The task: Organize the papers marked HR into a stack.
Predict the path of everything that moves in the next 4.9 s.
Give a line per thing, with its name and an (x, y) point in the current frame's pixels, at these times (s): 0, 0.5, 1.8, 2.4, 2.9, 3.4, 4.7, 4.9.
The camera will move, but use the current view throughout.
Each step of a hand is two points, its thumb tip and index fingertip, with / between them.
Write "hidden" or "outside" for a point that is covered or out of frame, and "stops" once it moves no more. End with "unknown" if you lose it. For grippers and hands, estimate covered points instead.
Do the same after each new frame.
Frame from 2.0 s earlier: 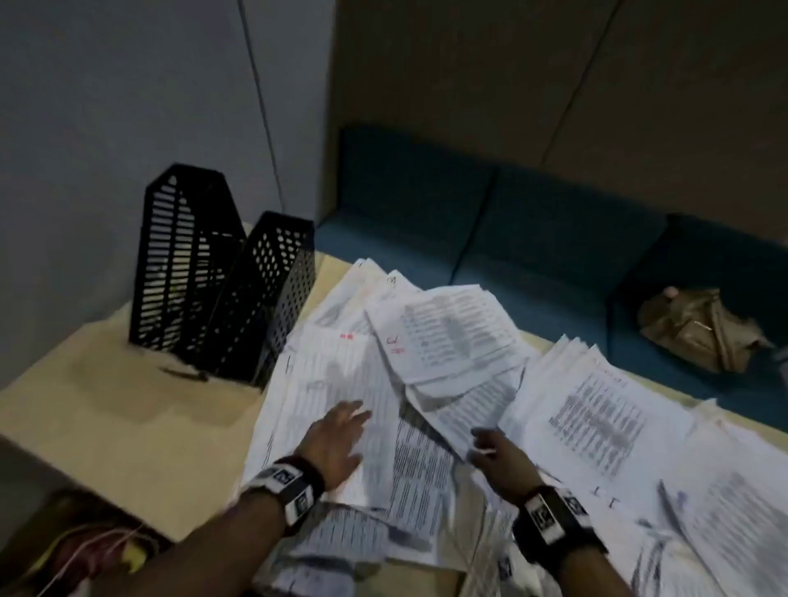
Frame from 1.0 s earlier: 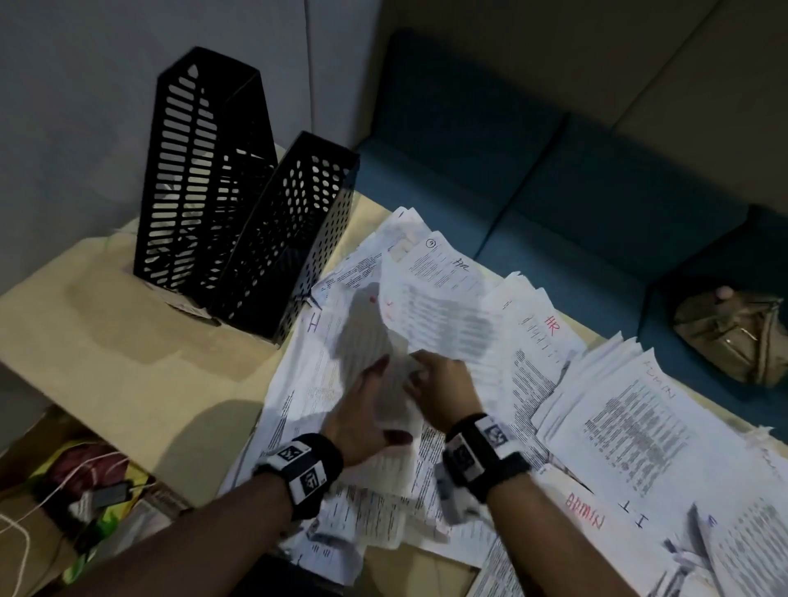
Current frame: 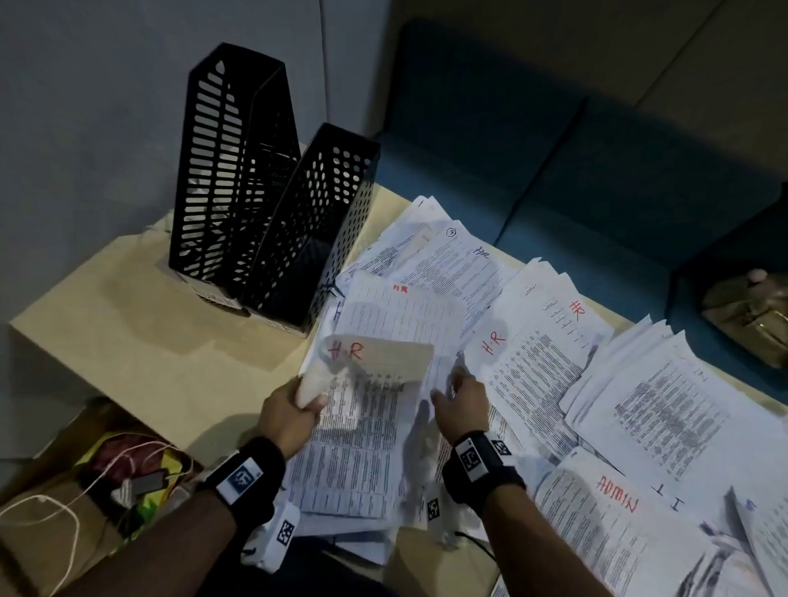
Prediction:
stack of printed papers marked HR: (361, 428) (354, 420) (358, 435) (349, 419) (394, 419) (395, 438) (378, 419) (377, 418)
table sheet with small red HR mark: (404, 338) (458, 345) (498, 385) (436, 409) (401, 449) (400, 457) (376, 413) (377, 415)
printed sheet with red HR heading: (560, 326) (560, 326) (560, 326) (560, 326) (560, 326) (560, 326) (487, 334) (484, 337)
left hand: (325, 397)/(320, 386) (315, 392)/(309, 378) (333, 397)/(326, 382) (357, 369)/(356, 354) (378, 357)/(357, 296) (379, 344)/(379, 351) (345, 378)/(329, 362) (344, 377)/(336, 357)
right hand: (430, 393)/(442, 382) (489, 343)/(495, 341) (535, 334)/(534, 323) (483, 376)/(481, 360) (444, 379)/(457, 354) (444, 367)/(461, 325) (471, 392)/(481, 378) (495, 369)/(539, 363)

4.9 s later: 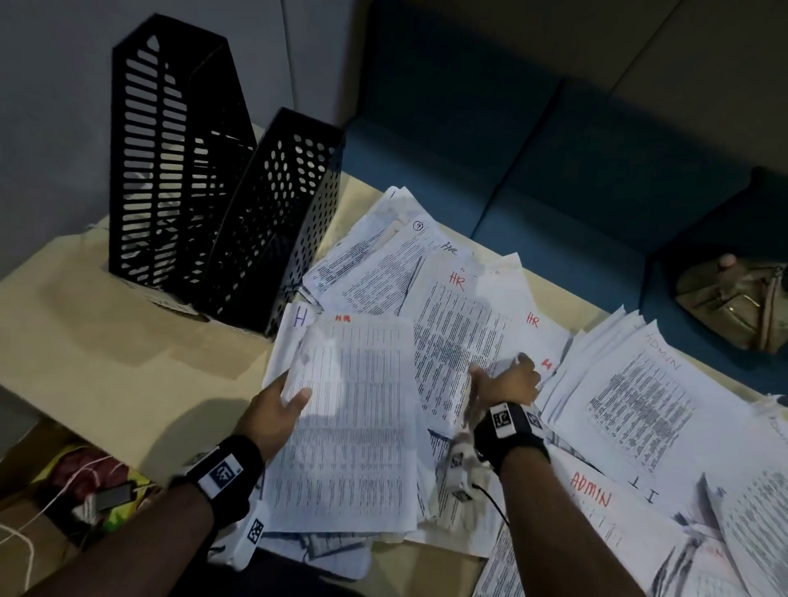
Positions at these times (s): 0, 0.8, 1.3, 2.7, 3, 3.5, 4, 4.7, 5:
stack of printed papers marked HR: (347, 428) (347, 431) (335, 438) (376, 485) (376, 494) (377, 508) (379, 473) (381, 437) (394, 476)
printed sheet with red HR heading: (458, 338) (516, 359) (380, 465) (372, 493) (362, 506) (391, 592) (382, 543) hidden hidden
papers with black HR heading: (384, 271) (384, 271) (384, 271) (437, 293) (455, 313) (484, 392) (595, 353) (384, 439) (401, 495)
left hand: (313, 384)/(305, 362) (305, 383)/(309, 369) (317, 380)/(324, 377) (342, 410)/(350, 394) (333, 418)/(329, 428) (337, 414)/(326, 411) (324, 400)/(328, 379) (348, 387)/(326, 362) (367, 411)/(366, 383)
right hand: (472, 367)/(517, 359) (579, 338)/(579, 331) (463, 371)/(462, 374) (443, 348)/(484, 343) (495, 353)/(501, 351) (501, 435)/(527, 438) (652, 360)/(661, 353) (427, 413)/(476, 376) (391, 375)/(405, 325)

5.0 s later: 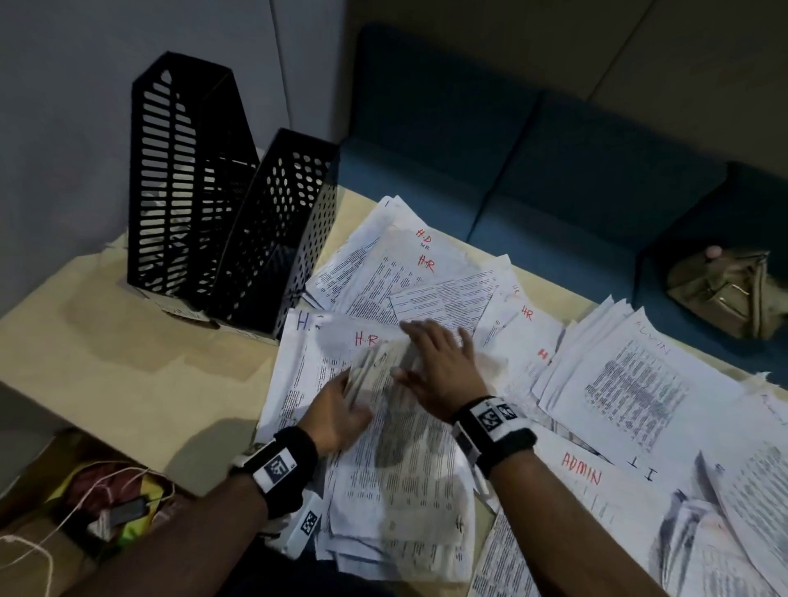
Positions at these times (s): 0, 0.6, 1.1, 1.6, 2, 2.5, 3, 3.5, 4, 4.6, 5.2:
stack of printed papers marked HR: (400, 462) (395, 434) (465, 418) (458, 425) (471, 416) (500, 390) (410, 437) (395, 468) (411, 452) (456, 441) (428, 410)
papers with black HR heading: (404, 449) (395, 429) (469, 413) (463, 418) (475, 411) (532, 351) hidden hidden hidden hidden hidden
papers with red H-R heading and dense table: (323, 363) (323, 363) (339, 434) (334, 438) (333, 419) (419, 408) (411, 444) (394, 479) (401, 467) (461, 453) hidden
papers with red HR heading and columns: hidden hidden hidden hidden hidden (299, 371) (299, 371) (299, 371) (299, 371) (343, 416) (403, 402)
left hand: (372, 403)/(370, 377) (358, 365)/(349, 360) (336, 418)/(288, 359) (332, 403)/(302, 374) (315, 368)/(309, 363) (367, 350)/(361, 342) (390, 406)/(368, 379) (383, 382)/(379, 370) (349, 356)/(339, 337) (314, 373)/(310, 366) (369, 364)/(346, 339)
right hand: (393, 365)/(404, 319) (441, 396)/(448, 391) (511, 405)/(522, 416) (504, 411)/(515, 422) (524, 407)/(534, 409) (511, 373)/(510, 378) (469, 371)/(472, 359) (449, 382)/(455, 363) (456, 414)/(462, 413) (505, 406)/(514, 414) (472, 364)/(463, 369)

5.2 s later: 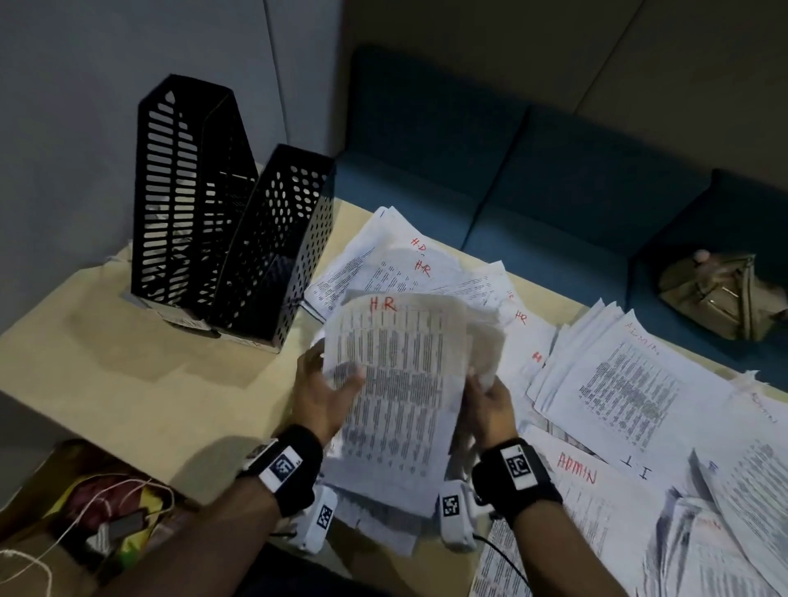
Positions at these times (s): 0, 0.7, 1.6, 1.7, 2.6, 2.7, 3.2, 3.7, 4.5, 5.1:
stack of printed papers marked HR: (425, 412) (372, 458) (340, 430) (345, 437) (355, 429) (366, 424) (385, 433) (400, 475) (470, 395) (489, 421)
papers with red HR heading and columns: (396, 396) (366, 434) (347, 412) (351, 421) (354, 414) (365, 409) hidden hidden hidden hidden
faintly printed papers with bold red HR: (523, 351) (523, 351) (470, 379) (469, 390) (557, 284) (532, 300) (381, 415) (393, 456) (484, 380) (512, 406)
densely printed papers with small HR mark: (474, 289) (474, 289) (474, 289) (474, 289) (474, 289) (474, 289) (474, 289) (474, 289) (393, 318) (390, 357)
left hand: (366, 369)/(344, 345) (346, 373)/(373, 337) (297, 378)/(296, 372) (308, 388)/(298, 384) (312, 384)/(308, 398) (320, 377)/(317, 385) (353, 379)/(335, 370) (378, 416)/(378, 400) (398, 378)/(389, 356) (372, 366)/(332, 307)
right hand: (466, 367)/(458, 372) (426, 364)/(459, 330) (439, 401)/(445, 377) (460, 401)/(490, 380) (602, 299)/(602, 307) (576, 308)/(578, 322) (427, 391)/(435, 389) (380, 370)/(391, 345) (507, 388)/(514, 388) (543, 407)/(551, 401)

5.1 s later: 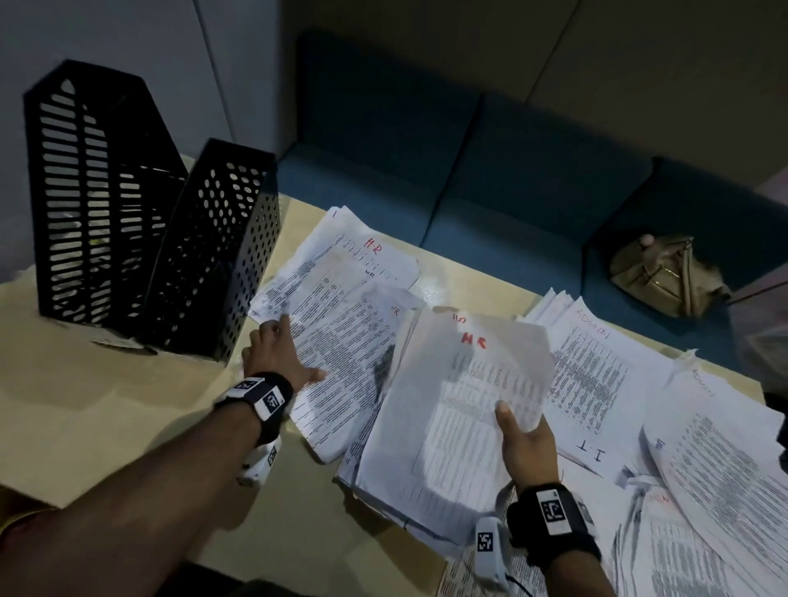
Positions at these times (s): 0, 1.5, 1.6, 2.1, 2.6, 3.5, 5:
stack of printed papers marked HR: (449, 421) (445, 434) (448, 434) (465, 410) (397, 404) (365, 463) (438, 407)
faintly printed papers with bold red HR: (456, 421) (450, 434) (454, 434) (502, 378) hidden hidden hidden
densely printed papers with small HR mark: (345, 363) (328, 375) (333, 361) (390, 361) (386, 409) (355, 481) (438, 416)
table sheets with large red HR: hidden hidden hidden (269, 361) (269, 361) (269, 361) (319, 355)
left hand: (328, 372)/(283, 313) (293, 368)/(282, 335) (294, 348)/(282, 321) (342, 365)/(328, 355) (346, 379)/(314, 344) (333, 405)/(348, 336) (301, 393)/(261, 341)
right hand: (500, 403)/(509, 395) (499, 413)/(503, 407) (505, 413)/(509, 408) (500, 370)/(499, 398) (487, 366)/(452, 396) (410, 385)/(462, 344) (497, 396)/(495, 399)

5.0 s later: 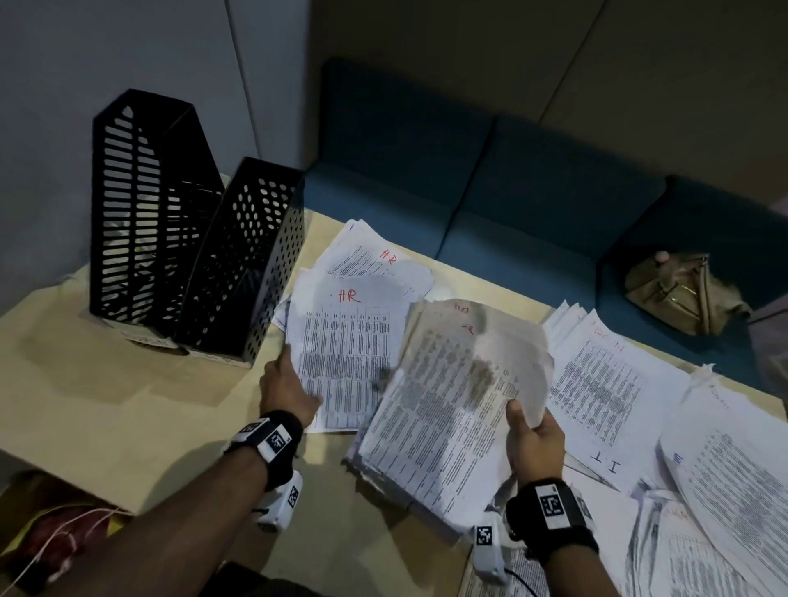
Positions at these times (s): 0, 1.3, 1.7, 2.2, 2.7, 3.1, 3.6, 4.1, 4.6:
stack of printed papers marked HR: (453, 412) (407, 428) (406, 428) (400, 439) (384, 472) (377, 478) (376, 480) (372, 483) (376, 473)
table sheets with large red HR: (347, 351) (402, 419) (408, 420) (403, 433) (385, 467) (383, 466) (382, 462) (376, 466) (385, 461)
left hand: (321, 395)/(284, 344) (345, 432)/(351, 408) (364, 420)/(344, 393) (377, 413)/(374, 395) (369, 394)/(389, 351) (374, 395)/(400, 356) (371, 385)/(389, 369) (370, 384)/(377, 369) (345, 382)/(344, 361)
right hand: (511, 403)/(509, 406) (486, 387)/(463, 397) (444, 413)/(455, 403) (457, 397)/(488, 381) (455, 384)/(492, 358) (447, 387)/(449, 375) (441, 379)/(442, 380) (452, 375)/(444, 375) (445, 378)/(454, 368)

